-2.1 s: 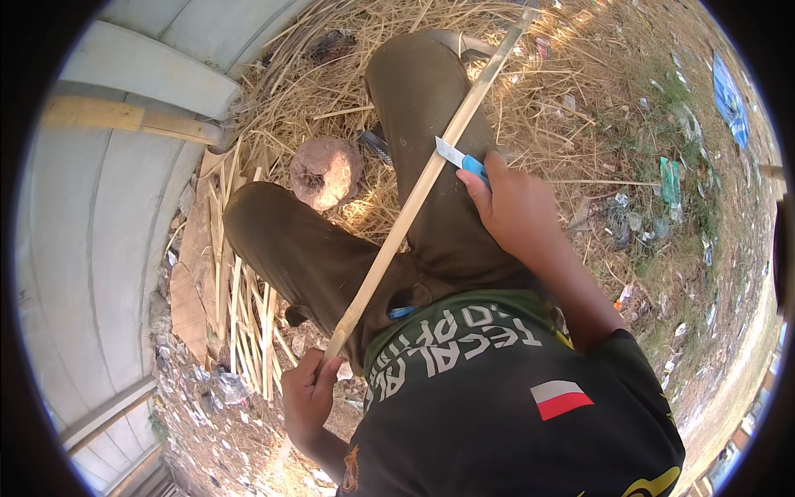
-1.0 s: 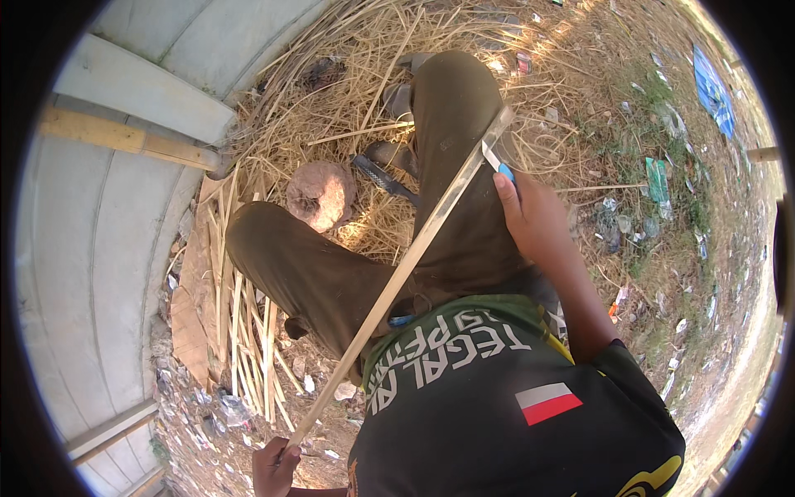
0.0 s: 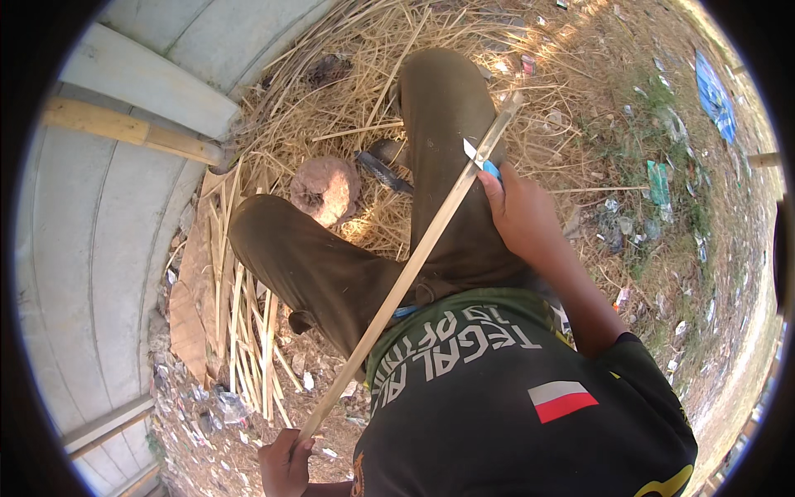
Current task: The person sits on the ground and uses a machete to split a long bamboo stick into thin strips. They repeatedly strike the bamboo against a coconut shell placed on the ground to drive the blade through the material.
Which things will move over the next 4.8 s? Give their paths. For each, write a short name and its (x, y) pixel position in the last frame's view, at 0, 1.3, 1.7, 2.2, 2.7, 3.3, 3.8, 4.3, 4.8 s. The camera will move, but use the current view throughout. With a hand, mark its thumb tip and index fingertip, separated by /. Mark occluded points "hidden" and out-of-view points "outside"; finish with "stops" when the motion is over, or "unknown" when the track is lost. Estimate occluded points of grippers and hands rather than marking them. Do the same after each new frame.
long bamboo strip: (405, 281) (394, 201) (411, 169) (405, 185) (419, 184) (410, 178) (404, 182) (405, 198) (331, 208)
blue utility knife: (488, 168) (465, 149) (427, 153) (424, 163) (490, 62) (453, 117) (491, 42) (449, 171) (427, 68)
left hand: (303, 439)/(302, 440) (332, 333)/(334, 349) (384, 237)/(388, 261) (390, 234)/(389, 259) (403, 228)/(398, 254) (394, 220)/(393, 257) (389, 222)/(388, 257) (404, 240)/(399, 256) (333, 244)/(330, 267)
right hand: (484, 177)/(504, 190) (471, 152)/(487, 162) (427, 164)/(449, 170) (422, 177)/(447, 173) (487, 72)/(498, 92) (450, 127)/(470, 121) (495, 46)/(496, 62) (448, 180)/(475, 171) (415, 64)/(446, 92)

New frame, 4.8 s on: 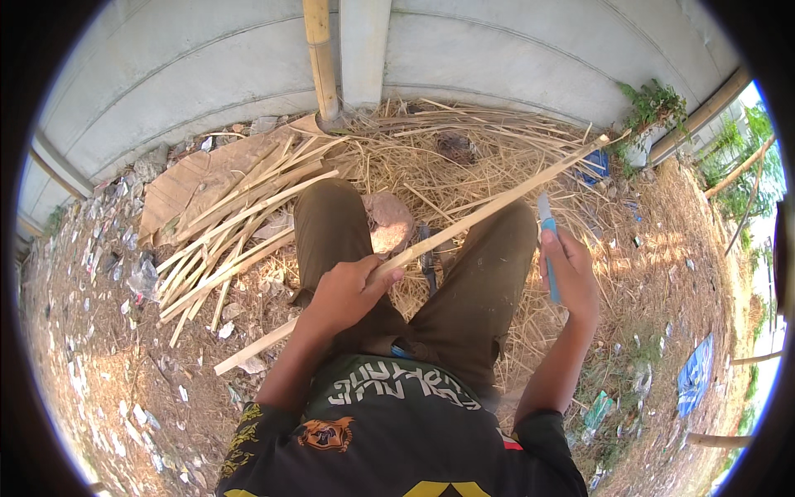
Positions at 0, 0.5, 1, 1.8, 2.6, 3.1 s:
long bamboo strip: (416, 251) (304, 225) (331, 162) (293, 168) (321, 281) (257, 301)
blue utility knife: (549, 239) (422, 302) (409, 301) (411, 302) hidden hidden
large black knife (machete): (426, 252) (426, 252) (426, 252) (427, 241) (389, 191) (372, 206)
left hand: (397, 272)/(373, 282) (292, 230)/(282, 248) (271, 256)/(275, 273) (252, 280)/(257, 298) (302, 311)/(291, 310) (223, 306)/(195, 277)
right hand: (546, 230)/(541, 257) (413, 288)/(422, 284) (417, 302)/(430, 301) (415, 268)/(425, 266) (372, 199)/(371, 214) (364, 201)/(363, 215)

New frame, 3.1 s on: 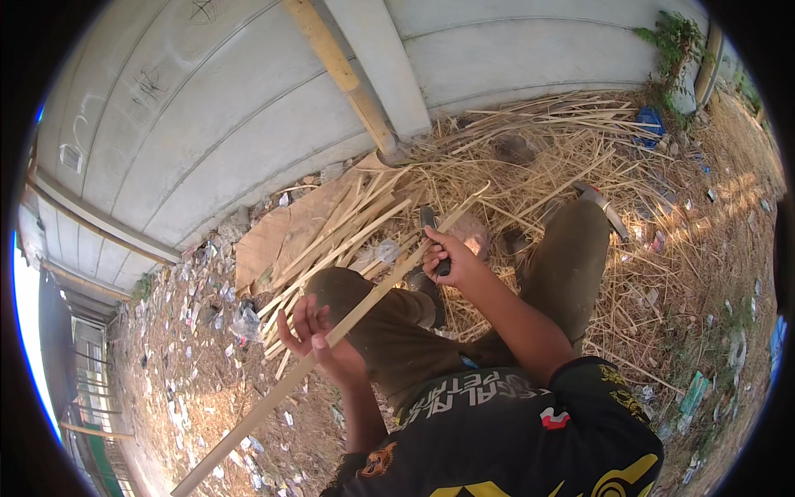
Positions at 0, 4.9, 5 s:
long bamboo strip: (344, 327) (325, 136) (329, 133)
large black knife (machete): (431, 230) (443, 211) (455, 159)
left hand: (311, 332)/(286, 313) (189, 23)/(187, 27) (194, 16)/(195, 20)
right hand: (429, 226)/(431, 238) (457, 227)/(462, 234) (455, 210)/(462, 214)

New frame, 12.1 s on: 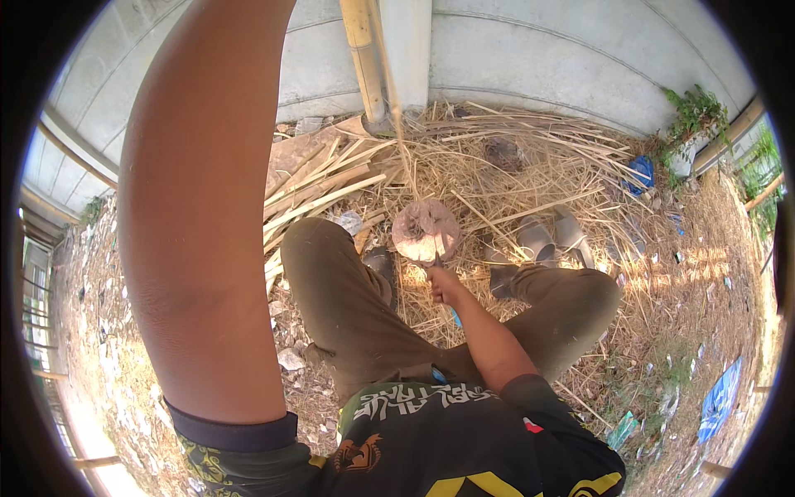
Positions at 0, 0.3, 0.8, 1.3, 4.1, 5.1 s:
long bamboo strip: (389, 81) (356, 78) (345, 59) (361, 61) (531, 70) (470, 37)
large black knife (machete): (422, 263) (443, 225) (442, 238) (477, 146) (471, 171) (461, 139)
right hand: (427, 273)/(433, 279) (444, 247)/(447, 255) (437, 257)/(439, 267) (453, 192)/(453, 206) (449, 193)/(453, 201) (449, 178)/(457, 201)

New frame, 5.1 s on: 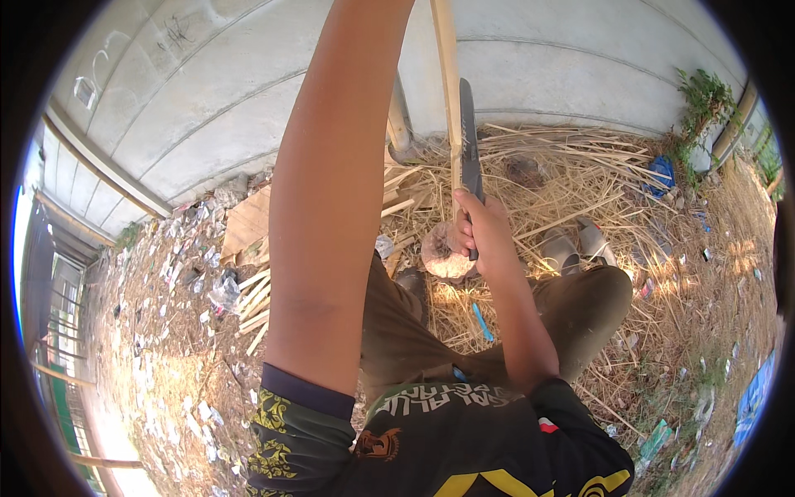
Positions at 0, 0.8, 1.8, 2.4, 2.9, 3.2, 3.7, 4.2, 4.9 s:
long bamboo strip: (448, 68) (438, 83) (426, 86) (406, 64) (449, 85) (460, 87) (491, 112) (431, 114) (433, 158)
large black knife (machete): (470, 155) (458, 204) (453, 234) (456, 214) (464, 180) (582, 164) (567, 153) (547, 191) (511, 199)
right hand: (462, 190)/(471, 210) (455, 223)/(451, 245) (449, 244)/(439, 261) (444, 231)/(441, 251) (458, 207)/(457, 238) (552, 198)/(521, 221) (554, 204)/(536, 226) (542, 207)/(531, 224) (490, 233)/(477, 262)

